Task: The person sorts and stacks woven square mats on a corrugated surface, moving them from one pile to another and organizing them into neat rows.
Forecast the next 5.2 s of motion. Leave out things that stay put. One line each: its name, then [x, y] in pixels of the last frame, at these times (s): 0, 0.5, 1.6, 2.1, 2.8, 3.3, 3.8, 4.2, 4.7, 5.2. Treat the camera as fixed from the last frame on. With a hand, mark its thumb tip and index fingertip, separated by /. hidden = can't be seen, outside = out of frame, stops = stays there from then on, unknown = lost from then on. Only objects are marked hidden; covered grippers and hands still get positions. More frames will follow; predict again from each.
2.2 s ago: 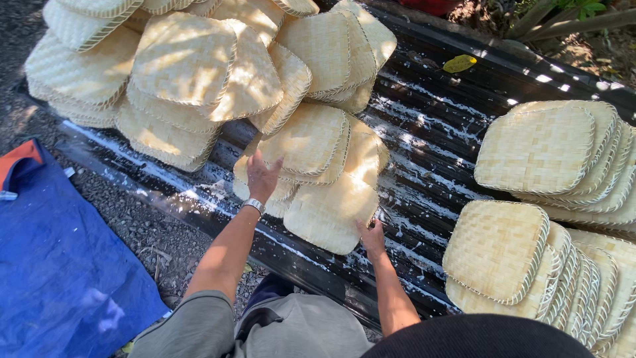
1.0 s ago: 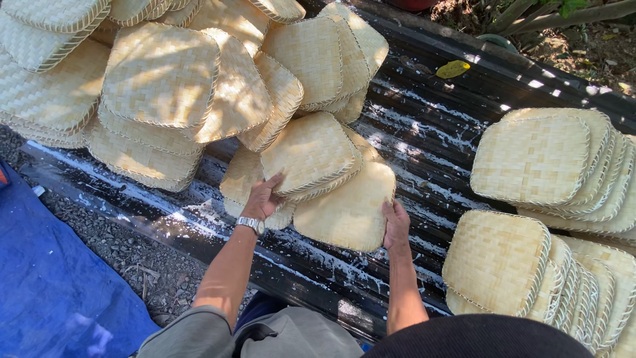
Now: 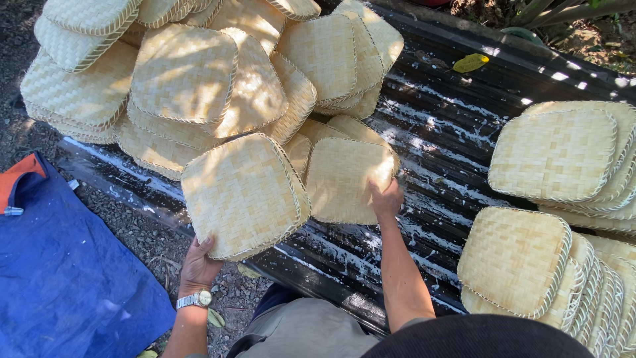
stack of woven bamboo mats: [243, 196] [282, 190] [422, 231] [421, 230] [426, 220] [445, 219] [551, 139] [530, 126] stops
square woven bamboo mat: [348, 180] [357, 196] [457, 241] [452, 246] [458, 233] [489, 246] hidden hidden hidden hidden
bundle of woven bamboo mats: [289, 182] [289, 182] [289, 182] [289, 182] [289, 182] [289, 182] [289, 182] [289, 182] [272, 169] [264, 166]
small stack of woven mats: [363, 134] [363, 134] [363, 134] [363, 134] [363, 134] [363, 134] [363, 134] [363, 134] [364, 162] [337, 161]
left hand: [211, 237]/[211, 219] [242, 220]/[245, 204] [420, 255]/[411, 228] [431, 263]/[419, 222] [413, 247]/[418, 233] [409, 241]/[412, 229] [337, 246]/[335, 236] [312, 228]/[307, 218] [313, 216]/[291, 177] [280, 198]/[273, 163]
right hand: [370, 183]/[393, 179] [375, 209]/[383, 197] [453, 258]/[450, 249] [416, 284]/[463, 253] [412, 269]/[478, 251] [463, 253]/[518, 240] [564, 175]/[633, 172] [481, 165]/[502, 159] [362, 187]/[383, 192] [339, 175]/[357, 171]

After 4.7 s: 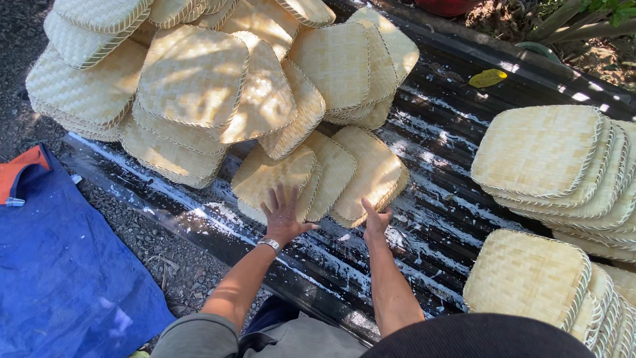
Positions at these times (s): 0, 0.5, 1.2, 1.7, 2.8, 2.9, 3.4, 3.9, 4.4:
bundle of woven bamboo mats: [274, 179] [266, 178] [317, 205] [396, 252] [529, 314] [529, 315] [542, 318] [562, 327] [556, 327]
small stack of woven mats: [368, 174] [338, 177] [351, 218] [452, 298] outside outside outside outside outside
square woven bamboo mat: hidden hidden [352, 151] [404, 163] [524, 213] [525, 208] outside [467, 300] [475, 272]
left hand: [314, 228]/[294, 187] [281, 209]/[276, 174] [323, 212]/[308, 178] [399, 261]/[392, 215] outside/[530, 302] outside/[527, 300] [532, 324]/[529, 282] [468, 239]/[471, 214] [533, 313]/[507, 268]
right hand: [364, 199]/[386, 204] [341, 189]/[360, 185] [333, 212]/[379, 186] [402, 256]/[428, 227] [562, 256]/[579, 265] [573, 249]/[589, 258] outside outside outside

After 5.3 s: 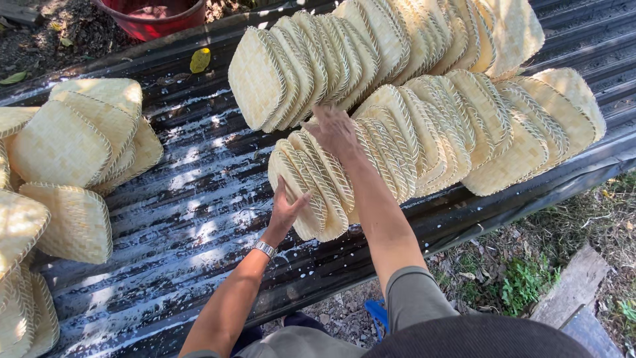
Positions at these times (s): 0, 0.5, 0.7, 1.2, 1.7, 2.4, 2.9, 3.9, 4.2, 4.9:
bundle of woven bamboo mats: [314, 184] [323, 185] [327, 186] [320, 181] [320, 181] hidden hidden hidden hidden hidden
square woven bamboo mat: [295, 191] [299, 192] [300, 198] [264, 211] [157, 231] stops
bunch of woven bamboo mats: [60, 145] [60, 145] [60, 145] [60, 145] [60, 145] [60, 145] [57, 146] [57, 216] [101, 255] [109, 240]
left hand: [311, 193]/[292, 169] [313, 195]/[300, 170] [303, 190]/[294, 173] [279, 204]/[273, 186] [153, 256]/[141, 253] [83, 289]/[93, 282] [99, 296]/[107, 299] [79, 246]/[82, 230] [109, 244]/[116, 224] [114, 232]/[93, 219]
right hand: [300, 120]/[312, 97] [327, 147]/[335, 128] [337, 180]/[346, 163] [286, 246]/[289, 227] [174, 263]/[182, 242] [116, 162]/[148, 153] [99, 151]/[130, 143] [106, 221]/[137, 191] [108, 261]/[137, 210] [157, 254]/[162, 225]

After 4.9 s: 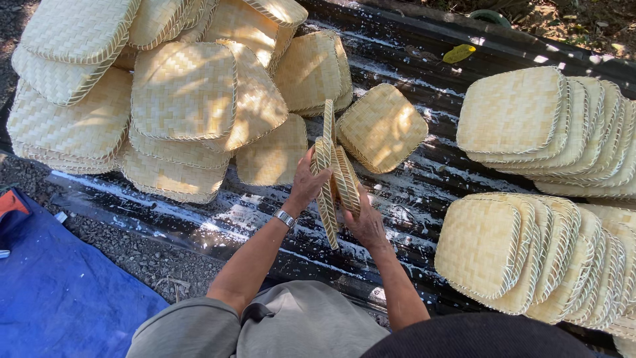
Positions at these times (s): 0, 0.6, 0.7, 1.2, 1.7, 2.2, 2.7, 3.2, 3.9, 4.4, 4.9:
square woven bamboo mat: [478, 247] [478, 247] [478, 247] [478, 247] [478, 247] [478, 247] [478, 247] [478, 247] [444, 220] [498, 269] [496, 286]
bunch of woven bamboo mats: [333, 179] [329, 171] [327, 172] [326, 173] [335, 183] [342, 197] [356, 195] [353, 190] [359, 193] stops
left hand: [332, 170]/[317, 146] [331, 172]/[312, 146] [331, 172]/[313, 145] [328, 173]/[311, 144] [333, 177]/[313, 152] [341, 179]/[326, 152] [367, 190]/[342, 156] [369, 194]/[359, 155] [375, 192]/[360, 154] [375, 187]/[364, 151] [377, 190]/[366, 154]
right hand: [346, 209]/[361, 187] [334, 143]/[346, 136] [335, 128]/[348, 125] [330, 122]/[351, 113] [331, 140]/[355, 116] [360, 185]/[379, 170] [406, 219]/[395, 212] [368, 216]/[364, 208] [377, 233]/[385, 219] [512, 312]/[528, 299] [509, 306]/[568, 319]

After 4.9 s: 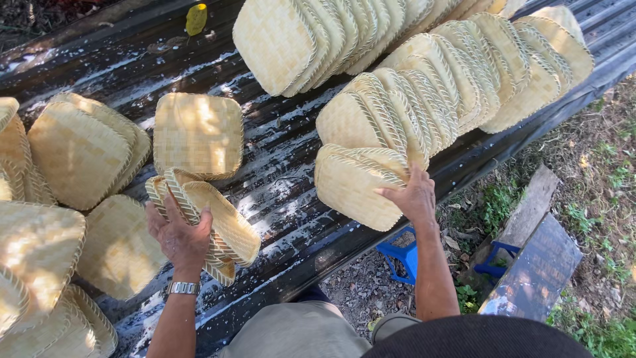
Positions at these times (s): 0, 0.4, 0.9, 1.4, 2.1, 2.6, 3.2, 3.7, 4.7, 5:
square woven bamboo mat: [358, 189] [338, 183] [329, 168] [317, 177] stops
bunch of woven bamboo mats: [204, 224] [204, 222] [203, 223] [190, 227] [194, 233] [224, 74] [236, 60] stops
nested square woven mats: [198, 135] [198, 135] [198, 135] [198, 135] [198, 135] [198, 135] [198, 135] [187, 152] [215, 69] [215, 69]
left hand: [209, 210]/[166, 195] [209, 207]/[167, 194] [208, 209]/[165, 195] [213, 206]/[152, 199] [202, 210]/[165, 202] [224, 204]/[201, 189] [194, 288]/[180, 287] [193, 294]/[182, 292] [181, 301]/[170, 299] [81, 332]/[70, 330]
right hand: [377, 194]/[414, 165] [358, 185]/[377, 174] [350, 172]/[376, 153] [221, 289]/[222, 223] [216, 260]/[211, 212] [254, 100]/[275, 45] [223, 105]/[234, 82] [199, 166]/[215, 156] [192, 141]/[197, 117] [97, 218]/[108, 211]

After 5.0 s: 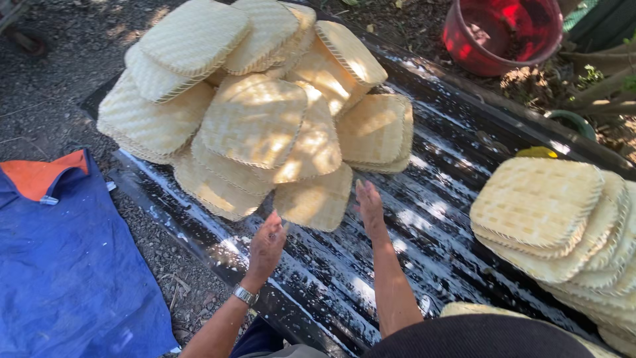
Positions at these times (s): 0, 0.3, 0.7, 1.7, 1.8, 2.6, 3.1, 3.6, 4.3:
large woven bamboo mats: [254, 120] [260, 127] [281, 140] [370, 228] [380, 244] [469, 349] [484, 336] [475, 313] hidden
left hand: [287, 231]/[282, 220] [218, 132]/[190, 124] [242, 145]/[228, 144] [327, 218]/[337, 206] [339, 237]/[349, 218] [416, 286]/[399, 252] [462, 351]/[436, 308] [459, 357]/[440, 308] [284, 217]/[274, 201]
right hand: [359, 185]/[360, 183] [338, 152]/[336, 153] [337, 159]/[330, 157] [398, 287]/[418, 261] [402, 307]/[419, 278] [499, 347]/[501, 335] outside outside [342, 222]/[356, 218]

